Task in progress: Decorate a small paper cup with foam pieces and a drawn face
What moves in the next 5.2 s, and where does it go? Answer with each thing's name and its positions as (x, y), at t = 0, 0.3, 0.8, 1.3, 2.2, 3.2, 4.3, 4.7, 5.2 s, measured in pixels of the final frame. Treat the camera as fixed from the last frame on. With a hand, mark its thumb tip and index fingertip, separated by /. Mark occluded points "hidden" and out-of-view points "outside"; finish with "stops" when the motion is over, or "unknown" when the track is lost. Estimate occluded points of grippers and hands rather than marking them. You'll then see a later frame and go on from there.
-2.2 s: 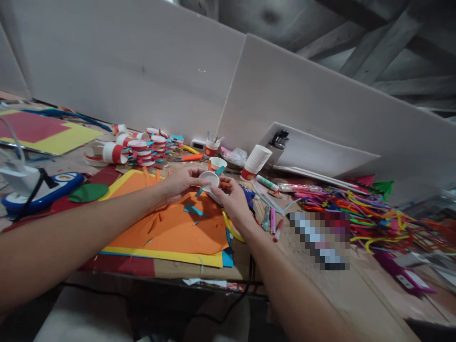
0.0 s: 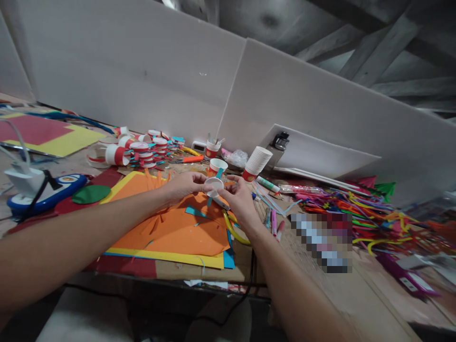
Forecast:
small cut-down paper cup with blue foam pieces: (213, 187) (205, 173) (199, 168) (199, 167) (199, 170) (205, 176) (204, 172) stops
blue hot glue gun: (253, 197) (253, 197) (253, 197) (253, 197) (253, 197) (244, 193) (249, 172) stops
left hand: (214, 187)/(212, 186) (207, 175)/(203, 175) (200, 170)/(195, 170) (198, 168)/(194, 169) (201, 170)/(196, 170) (206, 176)/(205, 171) (200, 172)/(200, 166) stops
right hand: (216, 188)/(226, 177) (230, 182)/(232, 179) (231, 187)/(228, 190) (209, 202)/(208, 202) (211, 195)/(213, 202) (240, 198)/(245, 192) (242, 187)/(242, 175) stops

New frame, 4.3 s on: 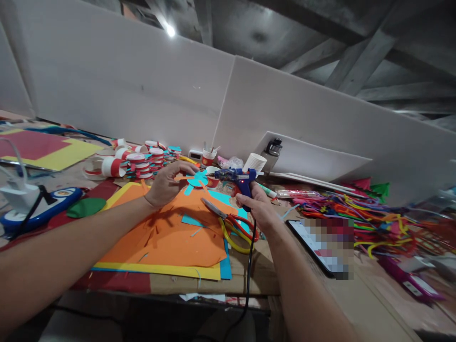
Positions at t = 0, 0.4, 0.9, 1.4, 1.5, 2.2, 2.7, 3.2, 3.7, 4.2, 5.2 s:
small cut-down paper cup with blue foam pieces: (198, 181) (198, 180) (199, 180) (197, 178) (196, 177) (195, 178) (196, 179) (201, 184) (203, 188) (204, 190) (200, 186)
blue hot glue gun: (241, 180) (241, 178) (242, 179) (244, 193) (242, 198) (247, 203) stops
left hand: (194, 181)/(194, 175) (194, 181)/(194, 176) (195, 181)/(194, 176) (192, 177)/(194, 173) (191, 176)/(194, 172) (191, 177)/(194, 172) (194, 178)/(196, 173) (198, 182)/(198, 179) (201, 188)/(200, 183) (201, 191)/(201, 185) (202, 188)/(200, 181)
right hand: (236, 194)/(236, 182) (236, 194)/(237, 187) (237, 194)/(237, 183) (241, 201)/(242, 202) (242, 202)/(245, 204) (205, 211)/(204, 213) (206, 212)/(204, 215) (225, 192)/(221, 190) (224, 186)/(220, 184) (220, 189)/(213, 187) (218, 193)/(212, 182)

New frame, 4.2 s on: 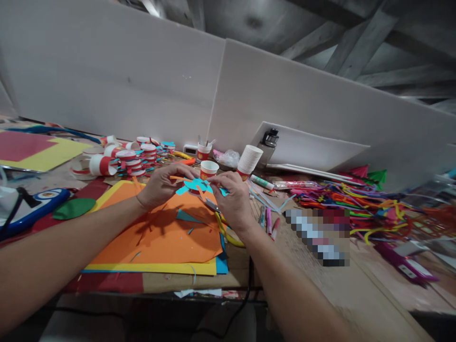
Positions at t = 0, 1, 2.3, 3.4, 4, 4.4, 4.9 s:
small cut-down paper cup with blue foam pieces: (197, 184) (193, 181) (198, 174) stops
thin orange foam strip: (205, 182) (201, 181) (207, 164) (210, 167) stops
right hand: (213, 183)/(206, 182) (211, 187)/(205, 176) (211, 182)/(209, 181) (208, 185)/(214, 181) stops

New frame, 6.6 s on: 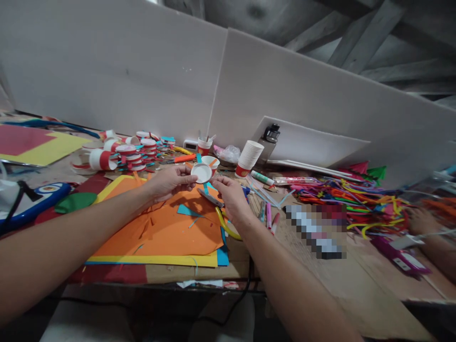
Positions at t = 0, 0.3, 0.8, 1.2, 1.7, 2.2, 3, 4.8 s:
small cut-down paper cup with blue foam pieces: (201, 173) (201, 173) (201, 173) (199, 170) (200, 173) (201, 173) (194, 166) (194, 171)
blue hot glue gun: (245, 192) (245, 192) (245, 192) (245, 192) (245, 192) (245, 192) hidden (245, 173)
left hand: (200, 178)/(196, 177) (200, 177)/(196, 177) (200, 177)/(196, 177) (198, 174)/(194, 174) (200, 177)/(196, 177) (199, 178)/(195, 177) (192, 169)/(191, 167) (192, 176)/(189, 163)
right hand: (210, 180)/(211, 184) (209, 178)/(211, 183) (210, 181)/(211, 184) (221, 170)/(216, 176) (218, 167)/(212, 178) (218, 172)/(213, 178) (226, 169)/(228, 176) (241, 184)/(242, 183)

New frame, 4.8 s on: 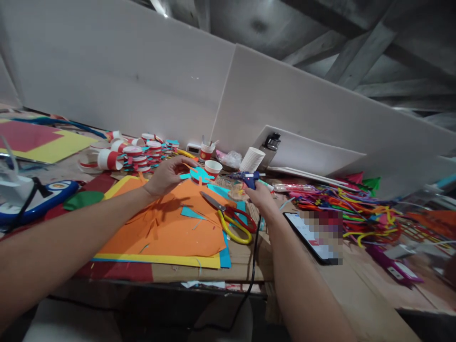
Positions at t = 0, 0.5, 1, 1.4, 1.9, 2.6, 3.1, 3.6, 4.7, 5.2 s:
small cut-down paper cup with blue foam pieces: (200, 175) (197, 177) (198, 180) (197, 180) (197, 180) (198, 181) (195, 169) (197, 168) (198, 190) (198, 192)
blue hot glue gun: (247, 179) (242, 171) (238, 174) (238, 174) (237, 174) (241, 177) (244, 199) (248, 196) stops
thin orange foam strip: hidden hidden hidden hidden hidden hidden hidden hidden (214, 185) (187, 189)
left hand: (198, 179)/(195, 167) (193, 179)/(195, 168) (196, 180)/(195, 170) (196, 179)/(195, 172) (194, 180)/(196, 173) (197, 179)/(197, 171) (194, 170)/(193, 163) (195, 170)/(192, 165) (198, 190)/(201, 182) (201, 191)/(203, 183)
right hand: (242, 189)/(244, 188) (241, 189)/(241, 183) (237, 192)/(234, 185) (236, 193)/(234, 186) (236, 193)/(235, 186) (240, 192)/(242, 188) (242, 190)/(248, 187) (202, 215)/(203, 215) (220, 186)/(219, 186) (215, 191)/(212, 190)

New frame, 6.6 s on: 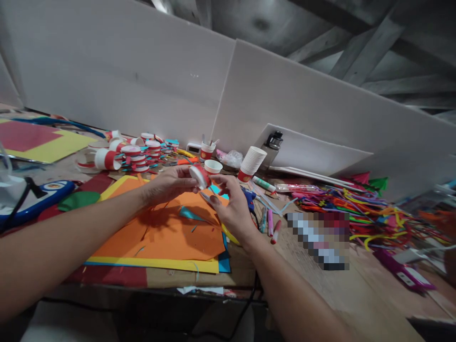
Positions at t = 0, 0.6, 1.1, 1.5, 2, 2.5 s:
small cut-down paper cup with blue foam pieces: (200, 177) (207, 178) (209, 184) (208, 181) (207, 178) (211, 182)
right hand: (213, 196)/(209, 179) (226, 183)/(224, 180) (213, 185)/(215, 184) (223, 177)/(217, 183) (225, 177)/(220, 187) (212, 186)/(214, 194)

